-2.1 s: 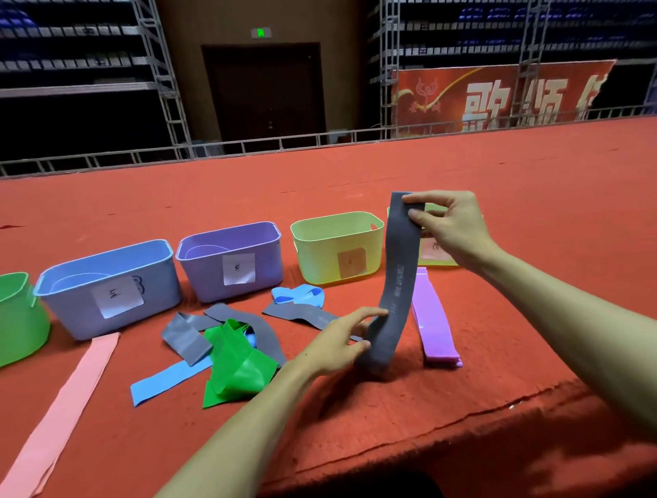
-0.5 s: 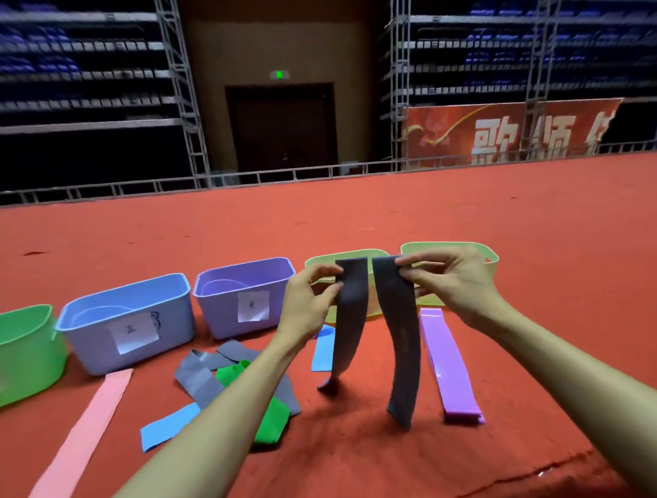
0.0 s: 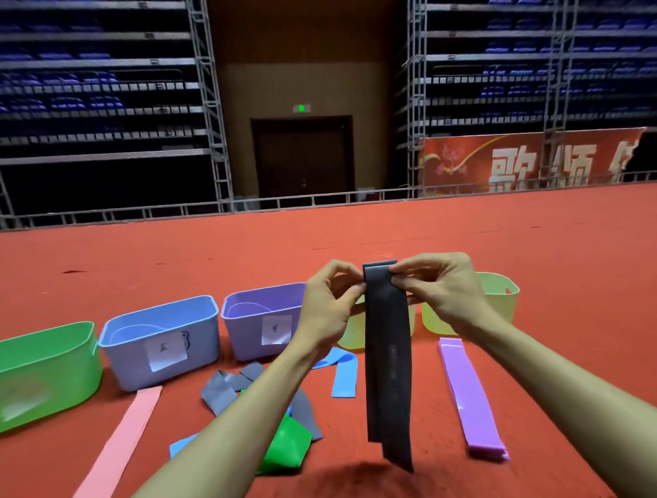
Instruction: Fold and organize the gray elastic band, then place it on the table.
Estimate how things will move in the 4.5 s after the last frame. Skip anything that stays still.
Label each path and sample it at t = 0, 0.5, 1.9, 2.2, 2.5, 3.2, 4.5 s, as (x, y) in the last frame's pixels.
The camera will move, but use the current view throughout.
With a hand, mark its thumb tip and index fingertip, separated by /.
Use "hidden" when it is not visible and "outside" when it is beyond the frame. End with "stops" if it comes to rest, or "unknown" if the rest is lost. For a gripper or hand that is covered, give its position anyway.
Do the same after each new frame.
gray elastic band with printed text: (391, 359) (399, 356) (409, 365) (395, 358) (391, 358) (395, 374) (380, 367)
left hand: (363, 285)/(364, 281) (369, 282)/(376, 265) (382, 283)/(383, 279) (377, 280)/(377, 276) (374, 273)/(373, 272) (375, 285)/(381, 274) (381, 296)/(380, 287)
right hand: (391, 280)/(388, 271) (396, 278)/(396, 271) (399, 282)/(417, 277) (397, 282)/(414, 280) (391, 292)/(386, 284) (389, 295)/(381, 293) (392, 294)/(402, 290)

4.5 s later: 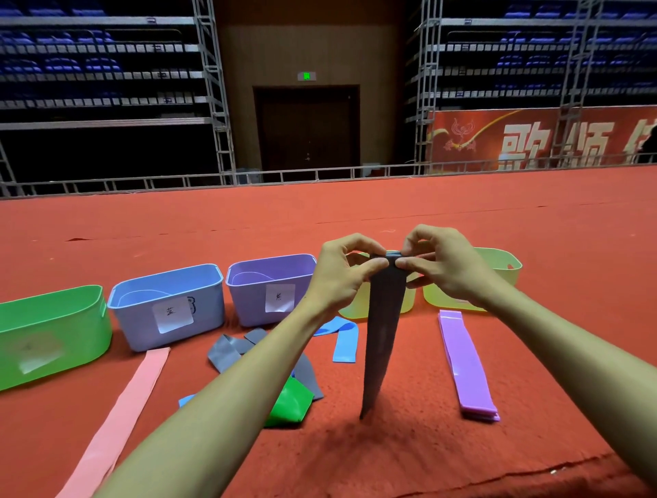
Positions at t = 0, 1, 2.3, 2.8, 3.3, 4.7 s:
gray elastic band with printed text: (382, 331) (385, 343) (407, 345) (392, 355) (380, 364) (354, 316)
gray elastic band: (225, 351) (225, 351) (225, 351) (225, 351) (223, 352) (269, 267)
left hand: (385, 262)/(385, 254) (378, 261)/(370, 255) (388, 413)/(400, 367) (334, 379)/(338, 374) (241, 388)/(244, 389) (261, 225)/(262, 216)
right hand: (397, 261)/(406, 257) (386, 282)/(396, 276) (412, 274)/(412, 253) (393, 300)/(389, 279) (373, 320)/(367, 303) (352, 256)/(345, 244)

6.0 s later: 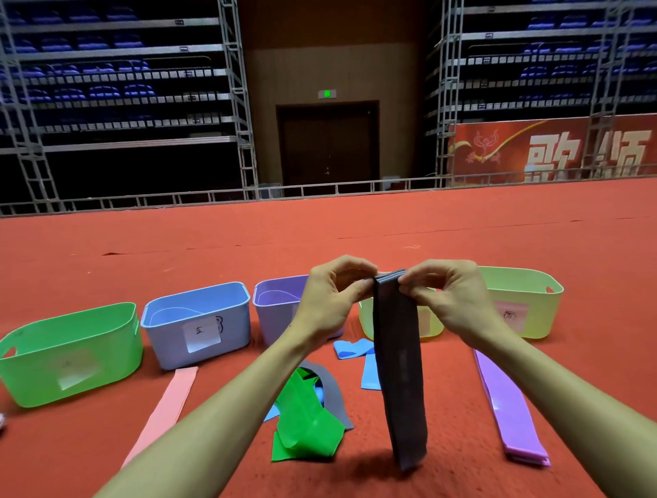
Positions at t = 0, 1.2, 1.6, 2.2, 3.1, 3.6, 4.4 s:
gray elastic band with printed text: (400, 368) (399, 354) (404, 377) (403, 372) (417, 403) (418, 407) (399, 375)
gray elastic band: (330, 385) (330, 385) (330, 385) (330, 385) (319, 371) (320, 371) (319, 339)
left hand: (369, 282)/(377, 273) (383, 279)/(385, 267) (384, 284)/(390, 279) (384, 294)/(387, 290) (353, 426)/(343, 418) (348, 418)/(341, 420) (311, 304)/(323, 302)
right hand: (402, 289)/(398, 283) (405, 292)/(397, 289) (402, 299)/(392, 289) (401, 314)/(394, 297) (409, 342)/(404, 329) (410, 347)/(402, 334) (397, 313)/(392, 302)

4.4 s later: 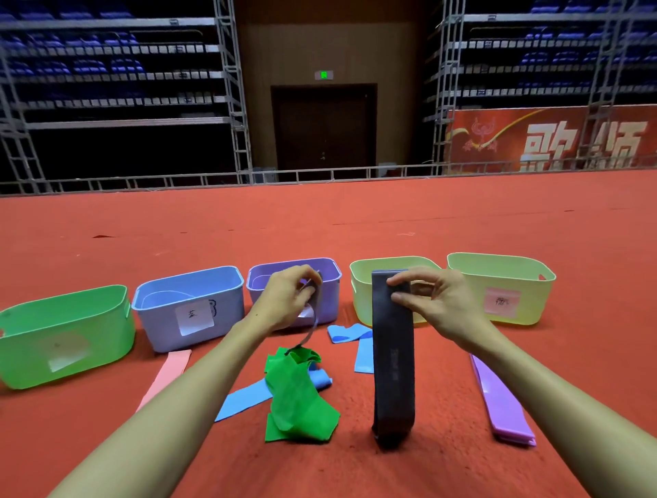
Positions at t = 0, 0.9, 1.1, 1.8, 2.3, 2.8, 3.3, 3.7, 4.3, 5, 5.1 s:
gray elastic band with printed text: (393, 357) (400, 350) (398, 343) (397, 348) (390, 346) (391, 348) (387, 350) (387, 345) (410, 347) (409, 413) (409, 416)
gray elastic band: (313, 320) (369, 331) (377, 335) hidden hidden hidden hidden hidden hidden hidden hidden
left hand: (306, 287)/(317, 285) (351, 253)/(358, 247) (362, 257)/(370, 250) (370, 259)/(382, 252) (386, 276)/(381, 261) (381, 270)/(375, 257) (381, 267)/(377, 254) (394, 296)/(379, 260) (401, 413)/(408, 352) (406, 471)/(406, 416) (403, 470)/(406, 420)
right hand: (392, 296)/(387, 285) (390, 274)/(388, 265) (396, 274)/(395, 266) (400, 274)/(402, 267) (397, 279)/(420, 269) (399, 279)/(405, 277) (386, 285)/(382, 274) (393, 278)/(391, 261) (411, 274)/(407, 241) (409, 359)/(405, 334) (411, 362)/(406, 339)

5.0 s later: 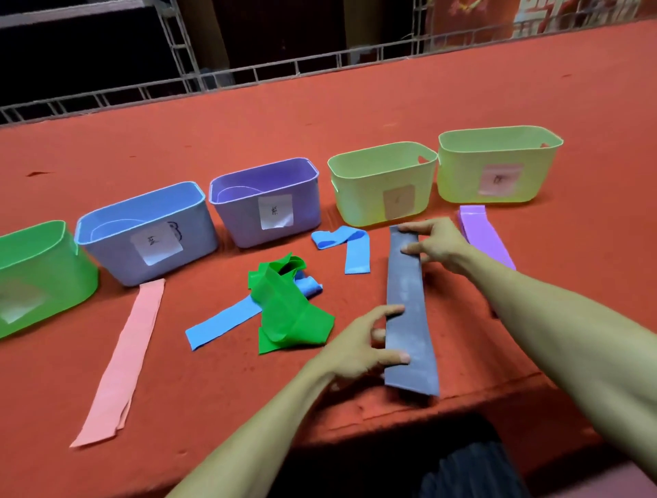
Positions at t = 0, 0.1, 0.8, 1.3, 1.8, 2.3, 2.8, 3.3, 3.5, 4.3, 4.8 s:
gray elastic band with printed text: (408, 306) (408, 309) (405, 316) (407, 316) (407, 316) (408, 318) (410, 306) (423, 283) (437, 268) stops
left hand: (409, 360)/(405, 310) (406, 359)/(405, 313) (398, 391)/(403, 370) (411, 385)/(415, 370) (407, 383)/(414, 374) (410, 388)/(419, 381) (406, 373)/(406, 353) (419, 373)/(421, 326) (440, 357)/(438, 305) (448, 309)/(442, 279) (442, 325)/(446, 306)
right hand: (404, 254)/(398, 230) (406, 257)/(399, 235) (400, 269)/(398, 251) (401, 267)/(399, 249) (400, 268)/(398, 250) (400, 268)/(398, 249) (412, 251)/(405, 232) (427, 214)/(423, 191) (437, 202)/(433, 179) (432, 231)/(429, 217) (431, 232)/(428, 219)

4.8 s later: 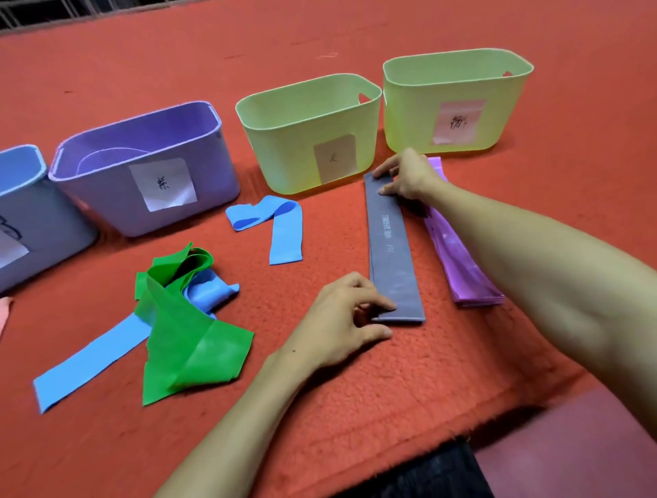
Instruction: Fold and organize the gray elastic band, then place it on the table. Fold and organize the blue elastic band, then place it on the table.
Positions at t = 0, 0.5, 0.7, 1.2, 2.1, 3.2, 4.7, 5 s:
left hand: (393, 326)/(397, 300) (381, 292)/(388, 289) (384, 305)/(386, 301) (387, 325)/(385, 306) (400, 319)/(397, 309) (408, 318)/(404, 294) (407, 298)/(396, 245) (341, 313)/(340, 298)
right hand: (378, 194)/(375, 177) (378, 194)/(374, 178) (378, 194)/(374, 179) (378, 194)/(374, 178) (379, 193)/(374, 178) (379, 193)/(374, 177) (389, 183)/(383, 176) (335, 240)/(329, 237)

